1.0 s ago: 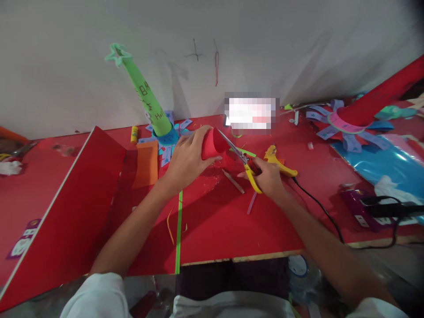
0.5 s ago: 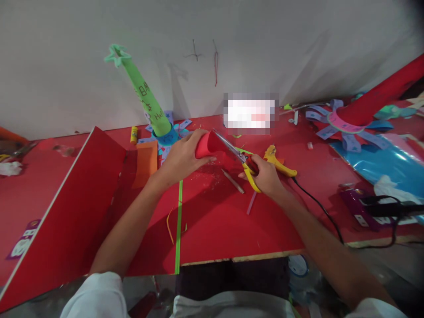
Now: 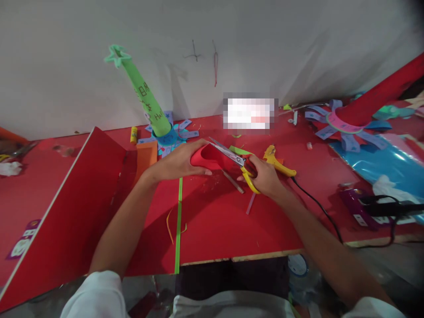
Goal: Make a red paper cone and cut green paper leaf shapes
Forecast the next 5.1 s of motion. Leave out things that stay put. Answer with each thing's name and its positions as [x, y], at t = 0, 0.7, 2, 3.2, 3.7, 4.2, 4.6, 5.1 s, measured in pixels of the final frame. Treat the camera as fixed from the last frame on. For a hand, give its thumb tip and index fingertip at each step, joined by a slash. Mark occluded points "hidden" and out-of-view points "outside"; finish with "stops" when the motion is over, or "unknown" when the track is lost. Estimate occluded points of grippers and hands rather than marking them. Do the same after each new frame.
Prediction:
red paper cone: [204, 158] [202, 165] [204, 162] [205, 159] [203, 161] [202, 157] [197, 146] [196, 159]
scissors with yellow and red handles: [241, 163] [239, 166] [240, 165] [252, 154] [247, 157] stops
left hand: [214, 175]/[214, 150] [209, 179]/[215, 157] [212, 176]/[215, 159] [211, 175]/[215, 145] [207, 174]/[207, 146] [206, 165]/[205, 143] [207, 145]/[200, 123] [209, 139]/[196, 123]
right hand: [237, 173]/[243, 164] [235, 178]/[244, 170] [235, 176]/[243, 168] [242, 164]/[257, 167] stops

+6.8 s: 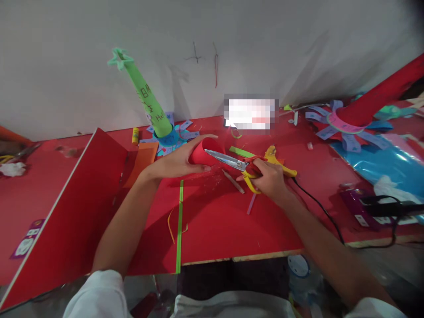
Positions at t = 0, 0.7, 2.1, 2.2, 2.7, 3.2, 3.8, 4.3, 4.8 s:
red paper cone: [203, 154] [195, 149] [189, 145] [190, 144] [200, 136] [215, 139] [215, 139] [216, 139] [214, 137]
scissors with yellow and red handles: [242, 165] [261, 153] [257, 154] [256, 154] [256, 154] [253, 155] [247, 160] stops
left hand: [211, 169]/[219, 138] [207, 138]/[196, 129] [200, 131]/[184, 114] [201, 133]/[184, 112] [218, 147]/[204, 128] [219, 153]/[212, 122] [211, 149]/[209, 122] [204, 145]/[210, 121] [214, 148]/[208, 117]
right hand: [239, 171]/[252, 173] [248, 161]/[265, 167] [245, 163]/[260, 168] [245, 163]/[261, 169] [245, 163]/[260, 169] [243, 164]/[250, 166] [241, 170]/[247, 172] [239, 169]/[251, 172] unknown

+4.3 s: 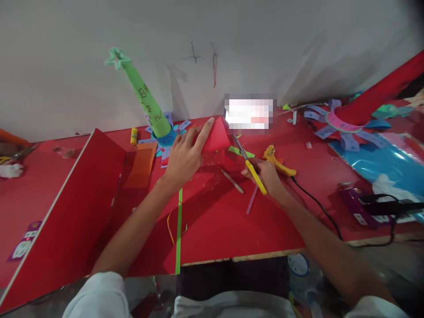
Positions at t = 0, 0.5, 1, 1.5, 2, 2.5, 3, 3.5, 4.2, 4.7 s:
red paper cone: [215, 139] [212, 137] [214, 142] [215, 143] [209, 140] [206, 140] [198, 136] [198, 142] [211, 139] [196, 137]
left hand: [202, 145]/[209, 121] [212, 148]/[206, 117] [213, 155]/[212, 120] [213, 158]/[214, 122] [220, 162]/[206, 114] [219, 158]/[207, 115] [204, 141]/[195, 112] [197, 133]/[199, 116] [214, 153]/[209, 129] [207, 145]/[196, 122]

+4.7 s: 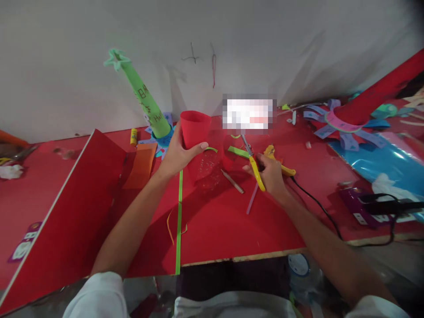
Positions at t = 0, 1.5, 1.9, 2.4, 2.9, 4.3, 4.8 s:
red paper cone: [195, 138] [194, 140] [198, 151] [201, 164] [199, 144] [200, 141] [206, 139]
left hand: [207, 145]/[196, 123] [196, 142]/[203, 122] [201, 136]/[201, 124] [213, 158]/[209, 131] [214, 153]/[195, 109] [212, 152]/[194, 108] [216, 154]/[200, 117]

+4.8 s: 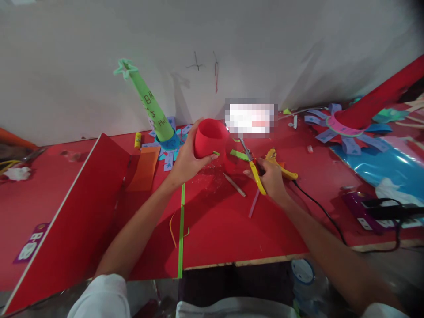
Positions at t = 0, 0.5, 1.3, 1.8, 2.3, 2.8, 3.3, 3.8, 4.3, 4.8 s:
red paper cone: [209, 143] [209, 151] [204, 167] [204, 164] [199, 151] [211, 154] [211, 153] [204, 147] [200, 141] [207, 163]
scissors with yellow and red handles: [250, 159] [252, 160] [244, 167] [244, 166] [247, 163] [247, 163] [248, 161] [247, 161] [250, 160] [243, 164]
left hand: [219, 158]/[203, 121] [217, 168]/[214, 130] [200, 171]/[214, 162] [199, 167]/[216, 154] [200, 159]/[206, 142] [218, 169]/[220, 141] [216, 167]/[216, 141] [211, 158]/[210, 137] [211, 151]/[199, 123] [221, 161]/[215, 139]
right hand: [240, 168]/[256, 172] [242, 170]/[256, 172] [237, 178]/[249, 175] [238, 175]/[256, 176] [241, 172]/[256, 174] [240, 171]/[257, 175] [242, 169]/[256, 173] [241, 168]/[256, 173] [242, 167]/[261, 174] [239, 171]/[252, 175]

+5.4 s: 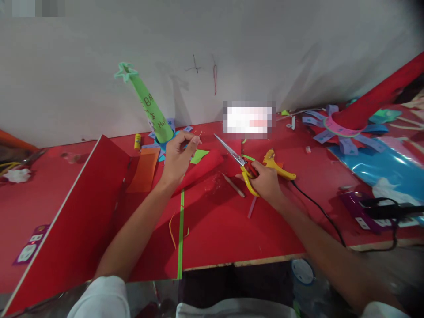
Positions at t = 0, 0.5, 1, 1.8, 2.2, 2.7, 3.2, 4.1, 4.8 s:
red paper cone: [201, 169] [201, 169] [211, 165] [201, 146] [189, 139] stops
scissors with yellow and red handles: [242, 163] [243, 162] [243, 160] [243, 160] [244, 161] [263, 177] [282, 191] [237, 166] [236, 167]
left hand: [200, 136]/[198, 146] [188, 129]/[187, 146] [211, 174]/[209, 154] [188, 148]/[198, 132] [203, 149]/[204, 152] [219, 160]/[215, 171] [253, 209]/[251, 208] [179, 169]/[182, 172] [178, 166]/[176, 174]
right hand: [237, 171]/[251, 175] [238, 170]/[252, 175] [240, 169]/[254, 174] [240, 170]/[254, 174] [239, 169]/[252, 175] [265, 187]/[275, 186] [288, 202]/[295, 204] [238, 166]/[245, 165] [193, 182]/[187, 183]

